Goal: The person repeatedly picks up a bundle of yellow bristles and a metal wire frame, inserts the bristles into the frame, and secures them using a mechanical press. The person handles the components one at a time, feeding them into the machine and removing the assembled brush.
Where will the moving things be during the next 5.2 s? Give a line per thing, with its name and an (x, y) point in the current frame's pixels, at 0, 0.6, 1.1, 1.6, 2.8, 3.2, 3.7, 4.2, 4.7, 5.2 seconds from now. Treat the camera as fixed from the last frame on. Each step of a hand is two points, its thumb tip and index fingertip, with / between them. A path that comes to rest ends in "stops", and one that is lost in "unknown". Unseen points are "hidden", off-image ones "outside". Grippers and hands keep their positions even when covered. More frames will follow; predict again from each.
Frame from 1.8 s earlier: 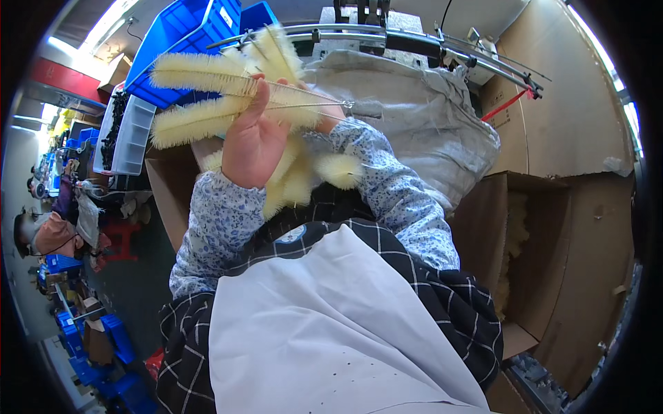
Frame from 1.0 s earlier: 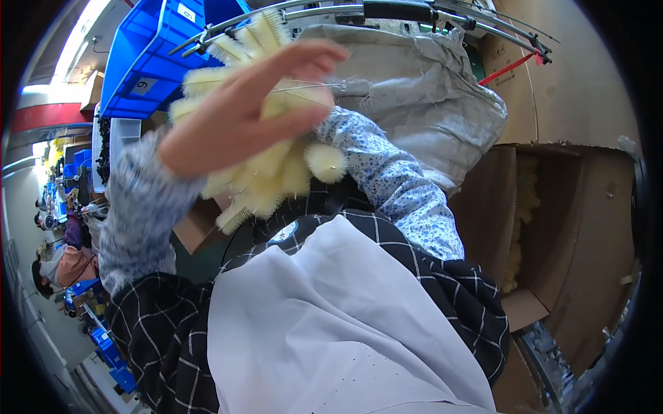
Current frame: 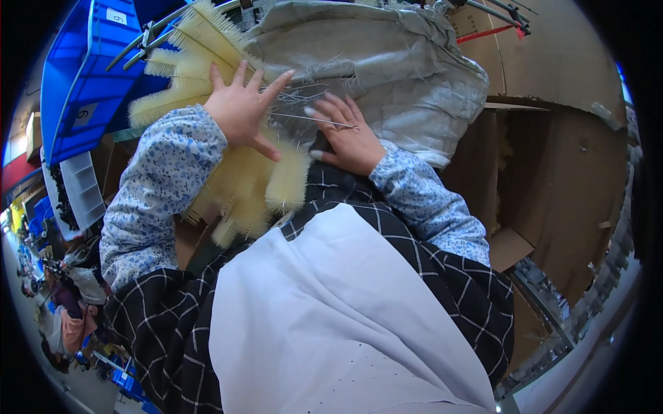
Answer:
bunch of yellow bottle brushes: (228, 140) (225, 146) (211, 58) stops
white woven sack: (378, 78) (383, 107) (354, 60) stops
yellow bottle brush: hidden hidden hidden hidden (243, 76) (207, 53) (207, 55) (219, 42) (219, 70) (194, 67)
left hand: (273, 156)/(292, 71) (261, 137)/(271, 60) (236, 58)/(259, 40) (290, 90)/(330, 56) (221, 93)/(235, 69) (160, 76)/(187, 40) (162, 80)/(187, 40) (164, 67)/(181, 32) (155, 98)/(160, 59) (133, 92)/(127, 59)
right hand: (321, 141)/(312, 108) (388, 199)/(372, 188) (259, 74)/(249, 42) (282, 44)/(264, 47) outside outside outside outside outside outside

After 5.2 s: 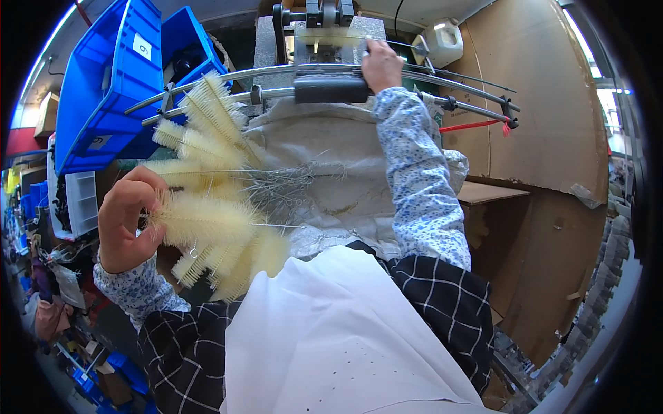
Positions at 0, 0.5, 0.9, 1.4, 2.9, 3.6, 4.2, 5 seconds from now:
sliding machine carriage with black grip: (331, 88) (329, 89) (381, 91) (381, 91) (381, 91) (351, 90) (320, 90) (378, 91)
yellow bottle brush: (331, 36) (329, 37) (378, 41) (348, 198) (348, 198) (348, 198) (348, 198) hidden
yellow bottle brush: (207, 221) (226, 196) (219, 162) (289, 164) (370, 41) (349, 39) (327, 34) (345, 199)
yellow bottle brush: hidden hidden hidden hidden (188, 179) (167, 187) (203, 164) (288, 143)
left hand: (163, 230)/(155, 204) (180, 206)/(175, 188) (169, 175)/(165, 152) (240, 167)/(241, 146) (136, 191)/(128, 159) (120, 205)/(107, 171) (151, 187)/(143, 152) (238, 157)/(243, 127)
right hand: (369, 53)/(369, 42) (368, 55)/(367, 43) (427, 42)/(428, 33) (383, 150)/(366, 135) (381, 42)/(371, 31) (382, 52)/(385, 40) (355, 49)/(358, 39) (416, 133)/(401, 116)

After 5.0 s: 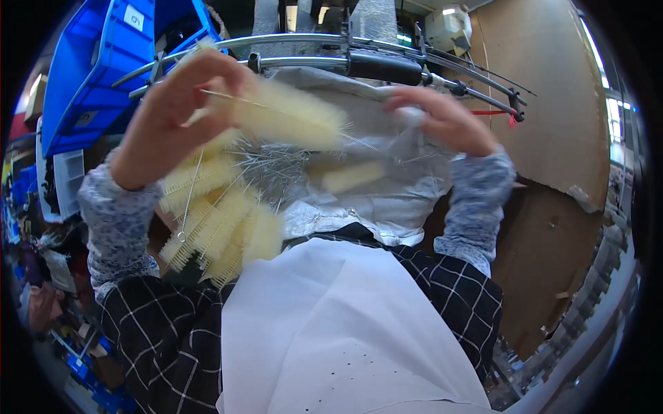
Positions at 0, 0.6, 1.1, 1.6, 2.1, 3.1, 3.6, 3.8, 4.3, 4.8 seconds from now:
sliding machine carriage with black grip: (384, 67) (384, 67) (384, 67) (381, 70) (298, 62) (386, 71) (386, 71) (386, 71) (386, 71) (376, 69)
yellow bottle brush: (285, 113) (375, 20) (369, 14) (380, 16) (312, 7) (396, 108) (338, 179) stops
yellow bottle brush: hidden (203, 131) (185, 127) (148, 136) (163, 129) (258, 89) (388, 24) (376, 20) stops
yellow bottle brush: hidden hidden hidden hidden hidden hidden (234, 73) (230, 79) (201, 71) (184, 74)
left hand: (230, 125)/(238, 93) (179, 142)/(181, 121) (143, 132)/(145, 113) (103, 133)/(96, 118) (106, 139)/(105, 107) (204, 60)/(218, 37) (230, 53)/(236, 18) (226, 68)/(227, 48) (157, 61)/(167, 39) (137, 62)/(146, 39)
right hand: (421, 113)/(406, 95) (395, 31)/(388, 18) (384, 22)/(379, 7) (412, 37)/(418, 24) (355, 23)/(355, 15) (454, 103)/(442, 88) (402, 40)/(396, 26) (397, 33)/(392, 21) (396, 24)/(386, 5) (410, 38)/(414, 23)

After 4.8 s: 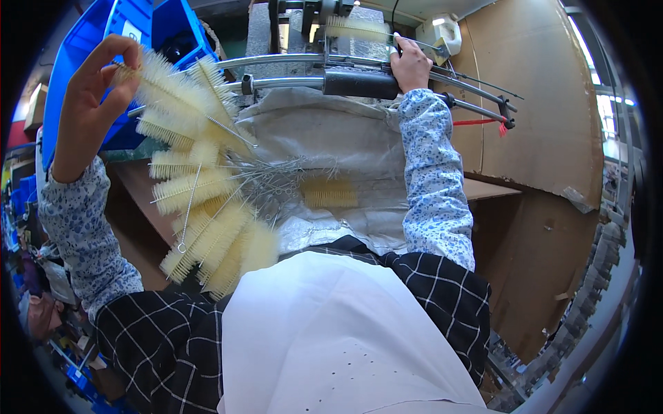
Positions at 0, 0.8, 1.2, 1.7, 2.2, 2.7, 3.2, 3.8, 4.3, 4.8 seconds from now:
sliding machine carriage with black grip: (360, 83) (352, 83) (370, 84) (370, 84) (370, 84) (370, 84) (368, 85) (304, 81) (355, 84) (361, 87)
yellow bottle brush: (359, 29) (352, 29) (375, 36) (327, 191) stops
yellow bottle brush: (174, 95) (174, 94) (219, 82) (292, 114) (358, 34) (355, 36) (364, 31) (308, 26) (356, 31) (398, 57)
yellow bottle brush: hidden hidden hidden hidden (213, 98) (182, 83) (181, 93) (176, 75) (162, 93) (205, 93)
left hand: (131, 82)/(139, 60) (123, 83)/(132, 60) (157, 67)/(171, 44) (269, 105)/(284, 76) (200, 78)/(201, 67) (148, 74)/(152, 62) (141, 80)/(149, 62) (124, 75)/(132, 55) (114, 85)/(121, 65) (167, 70)/(165, 56)
right hand: (394, 50)/(397, 35) (388, 49)/(389, 36) (420, 49)/(419, 44) (309, 125)/(293, 114) (378, 45)/(368, 35) (373, 44)/(366, 34) (396, 52)/(408, 34) (345, 43)/(348, 32) (391, 50)/(391, 39) (434, 77)/(428, 73)

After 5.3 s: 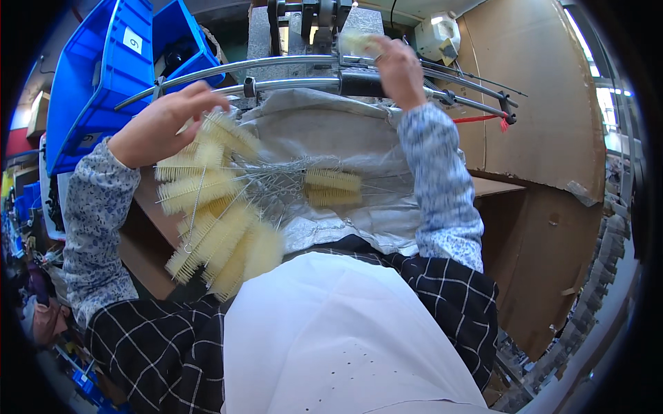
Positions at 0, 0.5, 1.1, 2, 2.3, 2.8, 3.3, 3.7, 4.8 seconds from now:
sliding machine carriage with black grip: (368, 83) (368, 83) (377, 84) (293, 82) (318, 82) (369, 96) stops
yellow bottle brush: (359, 42) (358, 36) (369, 31) (301, 28) (321, 30) (385, 44) (362, 102) (330, 183) (330, 183)
yellow bottle brush: (208, 155) (211, 162) (211, 148) (193, 168) (189, 176) (191, 178) (285, 158) (369, 47) (356, 44)
yellow bottle brush: hidden hidden hidden hidden hidden hidden hidden (218, 134) (190, 131)
left hand: (208, 127)/(235, 107) (199, 158)/(219, 151) (204, 166)/(218, 155) (181, 190)/(200, 138) (164, 202)/(195, 151) (185, 190)/(216, 141) (266, 165)/(304, 122) (213, 143)/(229, 110) (165, 133)/(178, 105)
right hand: (374, 58)/(367, 44) (374, 42)/(366, 29) (396, 46)/(404, 28) (343, 40)/(342, 34) (365, 47)/(362, 37) (430, 58)/(426, 48) (317, 171)/(299, 138) (391, 61)/(383, 48) (379, 54)/(373, 41)

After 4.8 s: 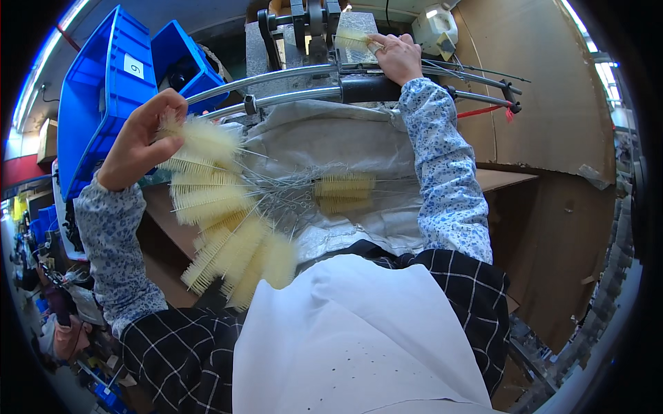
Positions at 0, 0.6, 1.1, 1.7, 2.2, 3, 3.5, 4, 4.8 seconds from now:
sliding machine carriage with black grip: (373, 88) (380, 87) (313, 91) (382, 89) (373, 85) (373, 85) (373, 85) (348, 86) (373, 86)
yellow bottle brush: (355, 40) (369, 35) (307, 38) (375, 38) (378, 103) (343, 174) stops
yellow bottle brush: (202, 139) (197, 131) (181, 126) (186, 132) (287, 126) (354, 41) (356, 34) (343, 35) (368, 34)
yellow bottle brush: hidden hidden hidden hidden (210, 203) (222, 201) (222, 187) (153, 185) (154, 172)
left hand: (178, 142)/(187, 115) (164, 142)/(171, 106) (144, 142)/(150, 100) (134, 142)/(140, 108) (240, 130)/(259, 83) (196, 218)/(196, 195) (185, 209)/(190, 188) (110, 197)/(98, 159) (109, 177)/(104, 142)
right hand: (379, 48)/(371, 36) (401, 50)/(406, 33) (345, 48)/(346, 37) (400, 46)/(399, 39) (435, 103)/(426, 80) (374, 48)/(364, 36) (377, 39)/(373, 23) (379, 49)/(380, 35) (403, 43)/(403, 36)

